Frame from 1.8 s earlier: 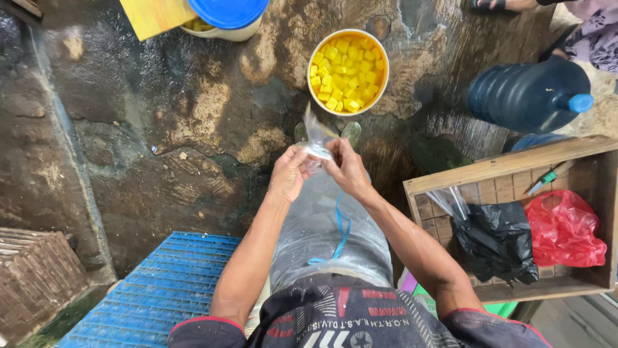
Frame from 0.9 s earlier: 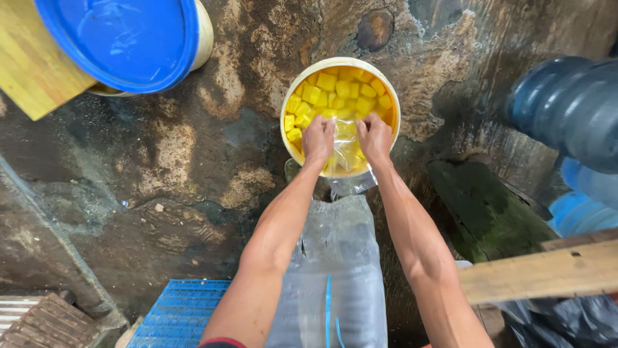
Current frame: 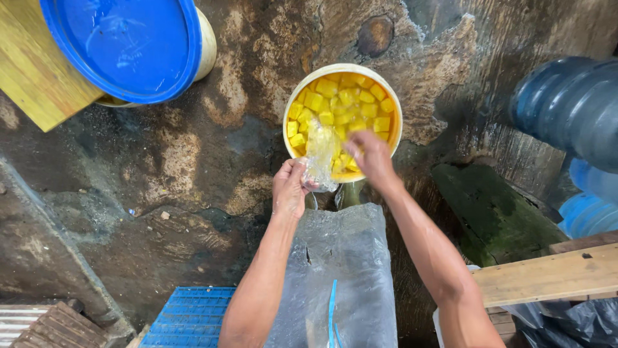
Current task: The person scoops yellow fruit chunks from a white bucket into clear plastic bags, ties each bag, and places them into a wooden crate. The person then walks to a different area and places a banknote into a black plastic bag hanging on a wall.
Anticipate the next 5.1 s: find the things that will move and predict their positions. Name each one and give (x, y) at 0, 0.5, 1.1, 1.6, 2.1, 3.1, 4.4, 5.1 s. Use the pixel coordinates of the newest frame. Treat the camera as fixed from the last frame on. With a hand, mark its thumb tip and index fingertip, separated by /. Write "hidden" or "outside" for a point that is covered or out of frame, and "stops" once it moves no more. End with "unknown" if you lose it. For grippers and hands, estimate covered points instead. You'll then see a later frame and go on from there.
clear plastic bag: (320, 157) (353, 183) (327, 215) (328, 227) (293, 226) (290, 198) (320, 188) (308, 183)
left hand: (302, 161)/(305, 164) (329, 175)/(338, 173) (305, 200)/(317, 212) (316, 244)/(314, 247) (280, 201)/(285, 211) (279, 204)/(282, 204) (307, 207)/(309, 206) (296, 195)/(297, 194)
right hand: (344, 144)/(348, 138) (353, 164)/(330, 169) (328, 224)/(319, 226) (345, 220)/(346, 221) (320, 290)/(321, 291) (344, 179)/(345, 154) (335, 128)/(335, 106) (358, 115)/(354, 112)

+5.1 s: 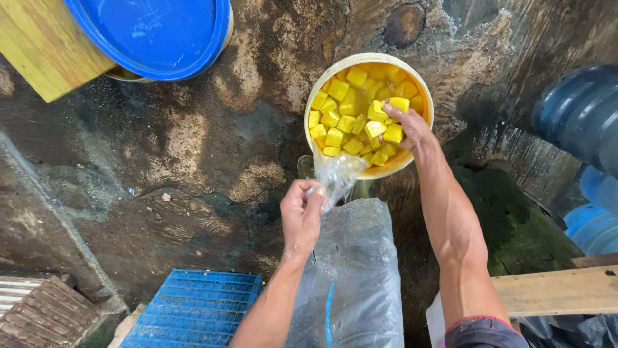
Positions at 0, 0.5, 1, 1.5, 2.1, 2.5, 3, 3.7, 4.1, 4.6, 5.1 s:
clear plastic bag: (335, 177) (360, 149) (383, 161) (345, 162) (344, 173) (346, 169) (344, 163) (351, 155) (348, 156) (346, 165) (344, 163)
handful of yellow chunks: (386, 120) (388, 189) (396, 189) hidden hidden hidden hidden hidden hidden hidden hidden
handful of yellow chunks: hidden hidden hidden hidden hidden hidden (407, 146) (378, 180) (364, 186) hidden hidden
left hand: (321, 190)/(322, 188) (371, 160)/(369, 150) (370, 180)/(371, 165) (320, 163)/(328, 160) (327, 186)/(336, 182) (336, 186)/(344, 180) (338, 163)/(342, 159) (363, 165)/(367, 168) (355, 171)/(358, 165) (334, 173)/(338, 166) (335, 165)/(339, 163)
right hand: (387, 107)/(382, 104) (392, 180)/(379, 166) (394, 187)/(399, 163) (348, 218)/(349, 194) (382, 140)/(384, 111) (376, 144)/(380, 117) (426, 139)/(398, 124) (366, 193)/(379, 163) (363, 184)/(368, 162) (375, 139)/(388, 116) (376, 184)/(384, 166)

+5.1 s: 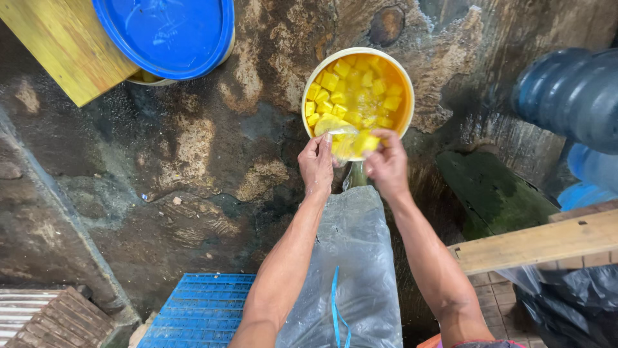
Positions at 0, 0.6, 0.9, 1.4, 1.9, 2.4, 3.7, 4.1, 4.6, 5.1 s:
clear plastic bag: (336, 135) (334, 212) outside outside outside outside (538, 331) (546, 334) (540, 336) outside
left hand: (328, 136)/(332, 136) (331, 293)/(324, 259) outside outside outside outside (529, 334)/(528, 330) (553, 341)/(561, 339) (561, 337)/(559, 337) outside
right hand: (364, 150)/(370, 135) (348, 261)/(357, 257) outside unknown

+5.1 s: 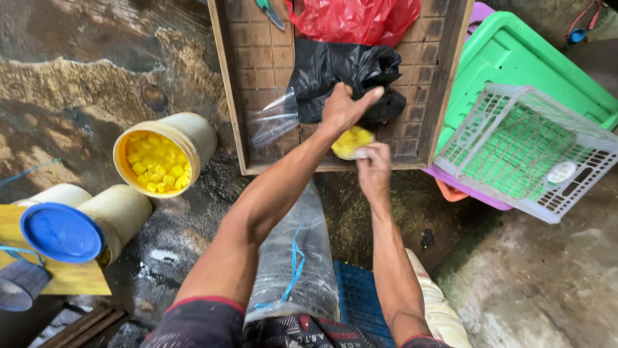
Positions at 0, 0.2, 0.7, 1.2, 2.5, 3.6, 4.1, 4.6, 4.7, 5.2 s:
clear plastic bag: (353, 143) (398, 153) (333, 88) (288, 37) (296, 22) stops
clear plastic bag: (273, 119) (273, 119) (273, 119) hidden (275, 114) hidden (304, 150) (226, 232) (220, 245) (128, 317)
black plastic bag: (346, 79) (345, 72) (315, 68) (274, 53) (285, 48) stops
flat pack of clear plastic bags: hidden hidden hidden hidden hidden hidden outside (347, 102) stops
left hand: (371, 95)/(349, 95) (357, 85)/(345, 84) (316, 102)/(311, 76) (289, 91)/(282, 66) (280, 131)/(285, 134) unknown
right hand: (359, 152)/(358, 150) (416, 157)/(417, 152) (357, 85)/(352, 78) (303, 51)/(302, 48) (287, 141)/(286, 137) outside outside (260, 173)/(258, 164) (211, 226)/(208, 236) outside

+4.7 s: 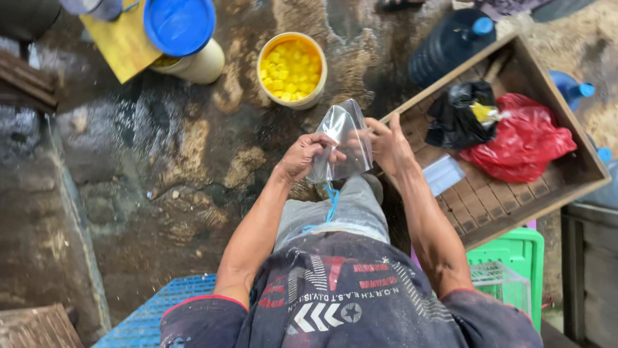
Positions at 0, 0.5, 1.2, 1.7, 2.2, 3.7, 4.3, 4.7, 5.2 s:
clear plastic bag: (341, 141) (254, 97) outside (203, 13) (249, 59) (259, 53) (271, 45) (279, 46) (280, 54)
handful of yellow chunks: hidden hidden hidden hidden hidden (302, 61) (286, 48) (283, 46) (289, 59)
left hand: (322, 152)/(335, 144) (215, 119)/(232, 102) (199, 20)/(210, 32) (217, 19)/(221, 28) (240, 52)/(240, 56) (261, 54)/(263, 57) (272, 35)/(278, 36) (274, 40)/(277, 43) (275, 48)/(278, 49)
right hand: (395, 122)/(371, 125) (274, 44)/(275, 50) outside (213, 31)/(220, 20) (265, 51)/(266, 53) (299, 57)/(301, 55) (282, 40)/(280, 44) (279, 42)/(282, 39) (289, 45)/(285, 54)

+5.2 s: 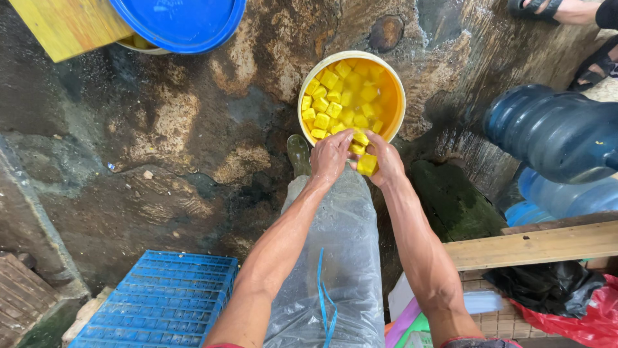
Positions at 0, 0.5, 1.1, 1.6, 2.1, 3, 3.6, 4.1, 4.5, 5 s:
clear plastic bag: (351, 142) (352, 139) (310, 144) (336, 130) (336, 130) (352, 136) (343, 137) (346, 144) (356, 208) outside
handful of yellow chunks: hidden hidden hidden hidden (378, 118) (361, 149) hidden hidden hidden hidden
left hand: (349, 137)/(351, 133) (333, 135)/(334, 127) (310, 135)/(317, 136) (328, 137)/(334, 136) (325, 130)/(330, 130) (352, 137)/(351, 133) (332, 138)/(335, 137) (338, 138)/(341, 139) (327, 210)/(324, 208) outside
right hand: (371, 133)/(356, 134) (354, 153)/(369, 136) (360, 131)/(373, 107) (352, 124)/(363, 106) (375, 111)/(379, 105) (371, 147)/(371, 136) (365, 142)/(366, 132) (372, 164)/(387, 156) (375, 258)/(387, 257) outside

